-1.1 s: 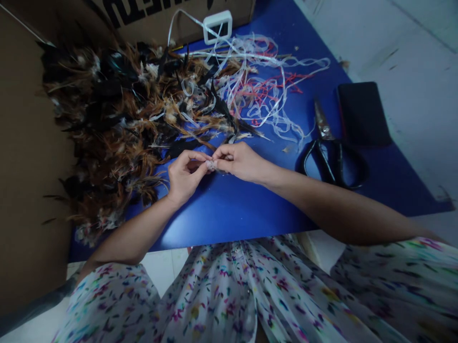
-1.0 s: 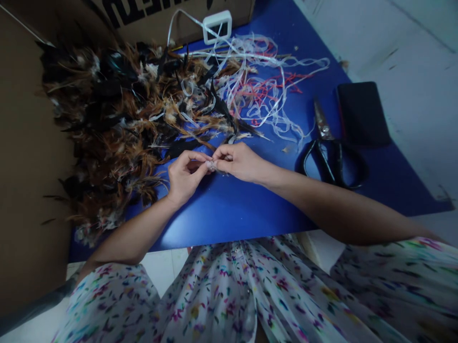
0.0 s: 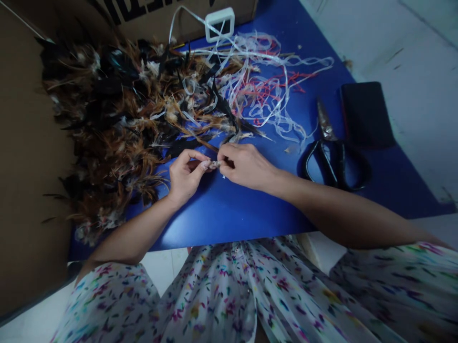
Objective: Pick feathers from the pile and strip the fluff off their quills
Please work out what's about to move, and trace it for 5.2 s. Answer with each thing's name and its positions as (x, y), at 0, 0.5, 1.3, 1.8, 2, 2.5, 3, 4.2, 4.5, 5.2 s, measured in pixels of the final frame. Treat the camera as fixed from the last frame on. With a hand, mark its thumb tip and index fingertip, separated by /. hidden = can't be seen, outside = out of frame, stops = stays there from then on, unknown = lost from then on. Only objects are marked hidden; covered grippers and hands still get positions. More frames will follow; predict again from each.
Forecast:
small brown feather: (213, 165) (213, 164) (214, 163) (216, 162) (219, 163) (217, 154) (197, 148) (82, 227) hidden hidden
left hand: (213, 162)/(204, 160) (213, 160)/(202, 159) (210, 159)/(197, 158) (209, 161)/(207, 151) (212, 167)/(217, 160) (205, 156)/(206, 157) (203, 151)/(199, 153) (78, 225)/(87, 228) unknown
right hand: (223, 162)/(220, 166) (225, 162)/(222, 164) (224, 162)/(222, 164) (225, 161)/(221, 163) (224, 162)/(221, 164) (227, 141)/(224, 142) (220, 156)/(216, 159) (217, 166)/(214, 167) stops

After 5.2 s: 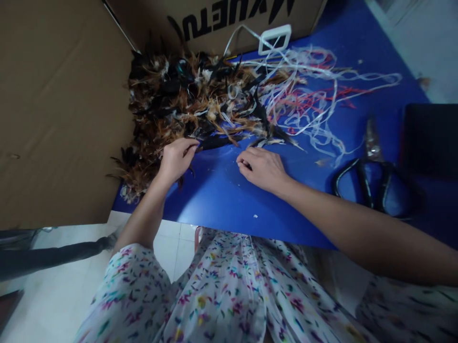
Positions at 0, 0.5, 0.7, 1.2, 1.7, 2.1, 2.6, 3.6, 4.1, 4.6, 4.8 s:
broad black feather: (214, 143) (214, 143) (214, 143) (214, 143) (214, 143) (214, 143) (232, 138) (244, 96) (252, 81) (213, 109) (210, 94)
left hand: (194, 148)/(200, 145) (209, 136)/(209, 130) (206, 135)/(208, 134) (220, 136)/(220, 133) (223, 151)/(221, 147) (217, 147)/(217, 148) (217, 141)/(214, 144) (202, 133)/(208, 122) (223, 133)/(224, 132) (241, 145)/(236, 159) (235, 138)/(233, 148)
right hand: (242, 163)/(238, 165) (241, 163)/(238, 165) (241, 163)/(237, 165) (241, 162)/(237, 164) (240, 161)/(235, 162) (245, 152)/(246, 140) (255, 142)/(249, 135) (258, 136)/(256, 137) (244, 140)/(251, 140) (239, 153)/(238, 154) (261, 138)/(253, 139)

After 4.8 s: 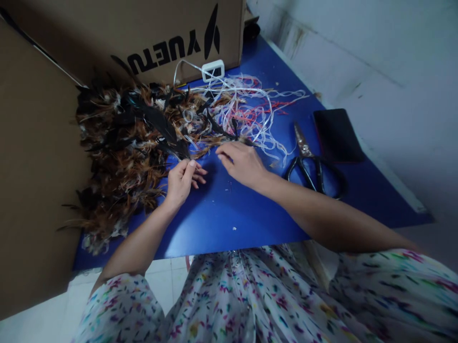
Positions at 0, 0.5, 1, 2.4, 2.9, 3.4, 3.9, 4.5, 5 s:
broad black feather: (163, 128) (175, 121) (180, 119) (184, 128) (197, 128) (207, 132) (208, 131) (203, 132) (201, 131)
long curved black feather: (215, 127) (215, 127) (222, 99) (190, 116) (186, 117) (187, 124) (188, 127) (191, 121) (201, 117)
left hand: (198, 160)/(200, 168) (200, 161)/(200, 167) (202, 163)/(202, 168) (208, 165)/(208, 171) (212, 170)/(213, 176) (215, 174)/(213, 181) (220, 177)/(216, 184) (220, 178)/(215, 185) (216, 174)/(214, 180)
right hand: (221, 156)/(215, 157) (250, 144)/(245, 145) (246, 136)/(241, 137) (215, 161)/(216, 157) (217, 163)/(215, 161) (217, 164)/(214, 165) (219, 166)/(215, 169) (219, 163)/(217, 166) (212, 166)/(217, 164)

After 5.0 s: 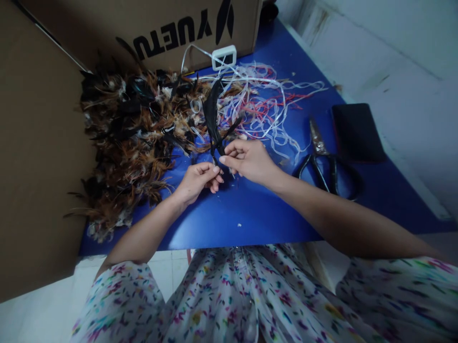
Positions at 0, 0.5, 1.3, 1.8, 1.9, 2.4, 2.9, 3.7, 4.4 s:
broad black feather: (210, 122) (215, 124) (216, 119) (227, 128) (230, 126) (238, 119) (234, 121) (237, 116) (199, 92)
long curved black feather: (213, 105) (225, 107) (243, 101) (243, 101) (244, 102) (252, 94) (244, 98) (247, 95) (209, 72)
left hand: (224, 168)/(220, 174) (227, 171)/(222, 181) (225, 171)/(221, 183) (215, 173)/(217, 182) (213, 174)/(216, 182) (224, 170)/(221, 178) (225, 174)/(220, 185) (223, 176)/(223, 176) (206, 160)/(209, 164)
right hand: (220, 159)/(225, 157) (212, 158)/(225, 160) (211, 158)/(225, 161) (211, 165)/(217, 163) (212, 165)/(215, 162) (215, 161)/(223, 158) (216, 169)/(219, 163) (219, 161)/(220, 158) (203, 151)/(210, 151)

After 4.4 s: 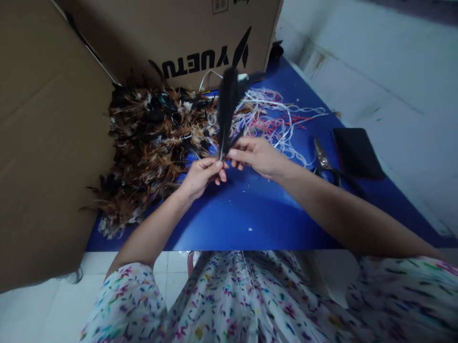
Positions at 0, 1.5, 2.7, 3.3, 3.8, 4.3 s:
broad black feather: (226, 107) (203, 112) (199, 116) (191, 105) (192, 102) (204, 97)
long curved black feather: (238, 92) (198, 99) (201, 96) (208, 87) (214, 80) (220, 84)
left hand: (226, 163)/(226, 168) (199, 148)/(203, 154) (204, 149)/(207, 156) (204, 148)/(205, 156) (203, 147)/(203, 159) (204, 151)/(206, 150)
right hand: (225, 156)/(228, 157) (196, 133)/(207, 131) (200, 145)/(205, 143) (194, 144)/(204, 146) (192, 143)/(200, 147) (194, 138)/(204, 141)

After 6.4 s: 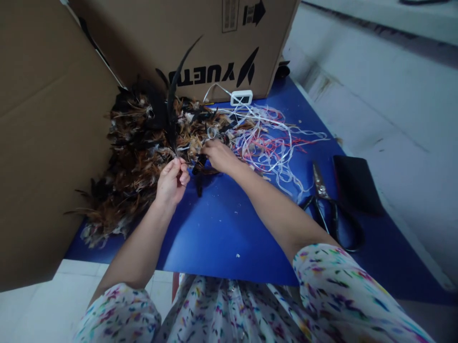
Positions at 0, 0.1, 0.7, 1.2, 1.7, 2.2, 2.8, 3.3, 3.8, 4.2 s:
broad black feather: (162, 114) (162, 115) (163, 113) (164, 114) (171, 114) (178, 114) (185, 113) (183, 111) (221, 120) (237, 132)
long curved black feather: (172, 90) (174, 92) (174, 92) (177, 94) (186, 95) (196, 97) (209, 98) (207, 95) (246, 112) (260, 124)
short rounded black feather: hidden hidden (219, 123) (232, 104) (211, 116) (210, 116) (216, 120) (205, 116) (238, 125) (252, 136)
left hand: (180, 155)/(182, 162) (181, 155)/(182, 162) (180, 156)/(182, 162) (180, 157)/(183, 163) (187, 158)/(189, 165) (191, 158)/(191, 167) (191, 158)/(191, 165) (188, 158)/(190, 167) (205, 169)/(207, 180) (217, 182)/(220, 179)
right hand: (207, 153)/(199, 154) (202, 159)/(198, 158) (211, 138)/(204, 140) (223, 117)/(228, 118) (204, 129)/(213, 127) (198, 128)/(202, 123) (200, 132)/(201, 126) (186, 155)/(191, 149) (199, 156)/(210, 165) (213, 160)/(223, 170)

